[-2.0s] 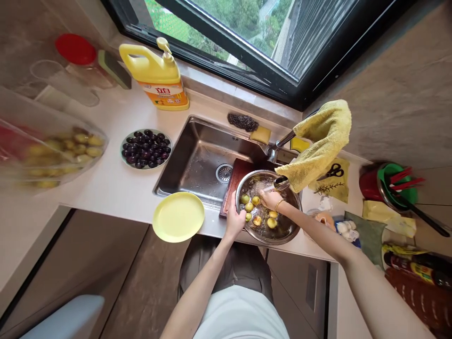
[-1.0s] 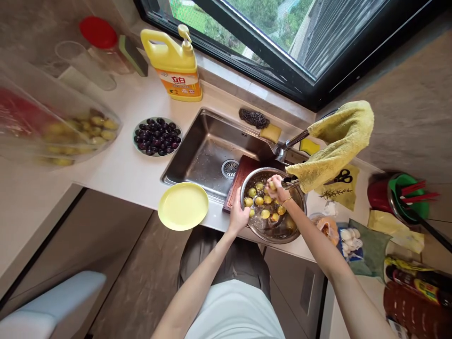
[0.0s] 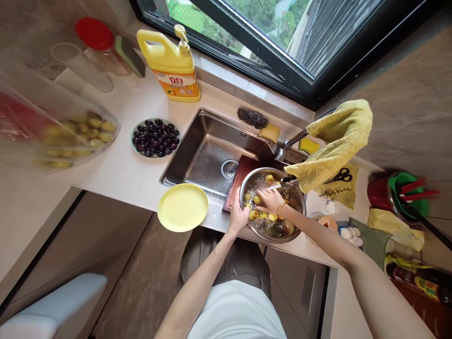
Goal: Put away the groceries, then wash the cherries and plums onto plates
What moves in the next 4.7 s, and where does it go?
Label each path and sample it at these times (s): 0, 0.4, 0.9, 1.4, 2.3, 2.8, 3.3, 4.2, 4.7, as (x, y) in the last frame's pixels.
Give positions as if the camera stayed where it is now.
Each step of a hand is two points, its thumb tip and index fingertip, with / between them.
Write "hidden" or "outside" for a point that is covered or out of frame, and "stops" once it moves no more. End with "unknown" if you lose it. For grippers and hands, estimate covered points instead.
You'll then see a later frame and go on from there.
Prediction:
steel bowl with red outside: (273, 205) (264, 206) (240, 199) (237, 186) (246, 177) (244, 167) (251, 175) (267, 204) (268, 206)
bunch of yellow-green plums: (265, 205) (258, 204) (231, 197) (227, 185) (231, 179) (233, 175) (235, 171) (266, 203) (265, 204)
left hand: (247, 207)/(240, 185) (239, 207)/(233, 186) (214, 199)/(209, 175) (216, 180)/(216, 154) (232, 176)/(241, 144) (235, 175)/(256, 137) (231, 178)/(239, 142) (238, 200)/(237, 178) (240, 201)/(240, 180)
right hand: (257, 209)/(257, 196) (256, 193)/(250, 183) (227, 190)/(221, 177) (219, 180)/(218, 166) (225, 165)/(230, 152) (220, 152)/(224, 139) (231, 158)/(237, 145) unknown

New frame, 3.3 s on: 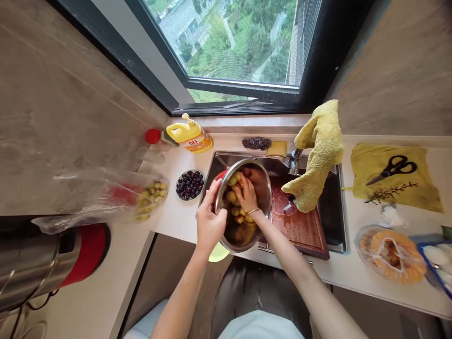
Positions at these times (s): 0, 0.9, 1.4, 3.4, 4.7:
steel bowl with red outside: (242, 205) (280, 227) (282, 229) (263, 227) (156, 237)
bunch of yellow-green plums: (237, 201) (280, 225) (282, 226) (259, 221) (160, 234)
left hand: (225, 211)/(223, 181) (253, 226)/(249, 204) (255, 227)/(252, 205) (240, 236)/(231, 213) (137, 250)/(130, 236)

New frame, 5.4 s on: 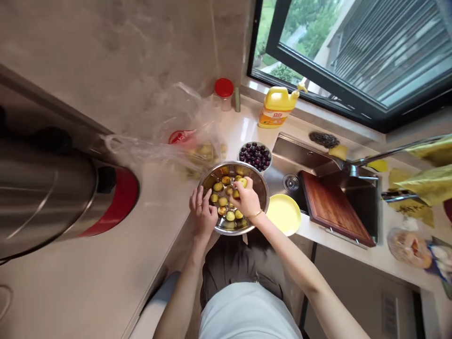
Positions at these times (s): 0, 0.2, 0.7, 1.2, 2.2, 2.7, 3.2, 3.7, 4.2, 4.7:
bunch of yellow-green plums: (229, 200) (234, 193) (231, 195) (238, 194) (231, 197) (230, 196) (233, 193) (256, 194) (286, 210) (284, 210)
left hand: (212, 208)/(213, 191) (231, 206)/(238, 197) (248, 215)/(252, 203) (262, 200)/(263, 190) (255, 203)/(258, 196) (225, 209)/(227, 192) (231, 195)/(233, 190) (257, 195)/(254, 182) (283, 209)/(278, 200) (287, 221)/(284, 208)
right hand: (233, 199)/(233, 189) (239, 199)/(243, 188) (277, 209)/(284, 202) (301, 222)/(305, 218) (274, 208)/(271, 200) (235, 211)/(230, 192) (240, 197)/(236, 191) (262, 202)/(262, 191) (289, 222)/(291, 214) (292, 229)/(300, 214)

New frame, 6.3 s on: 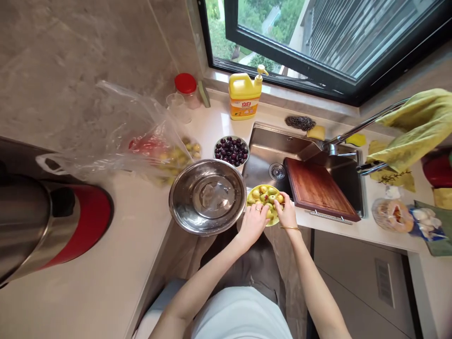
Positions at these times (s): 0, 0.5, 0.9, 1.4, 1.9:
left hand: (267, 218)/(266, 208) (264, 222)/(270, 213) (255, 221)/(258, 208) (251, 216)/(245, 203) (255, 215)/(243, 206)
right hand: (277, 200)/(279, 192) (281, 211)/(283, 197) (278, 219)/(285, 208) (283, 209)/(287, 202) (249, 153)/(249, 153)

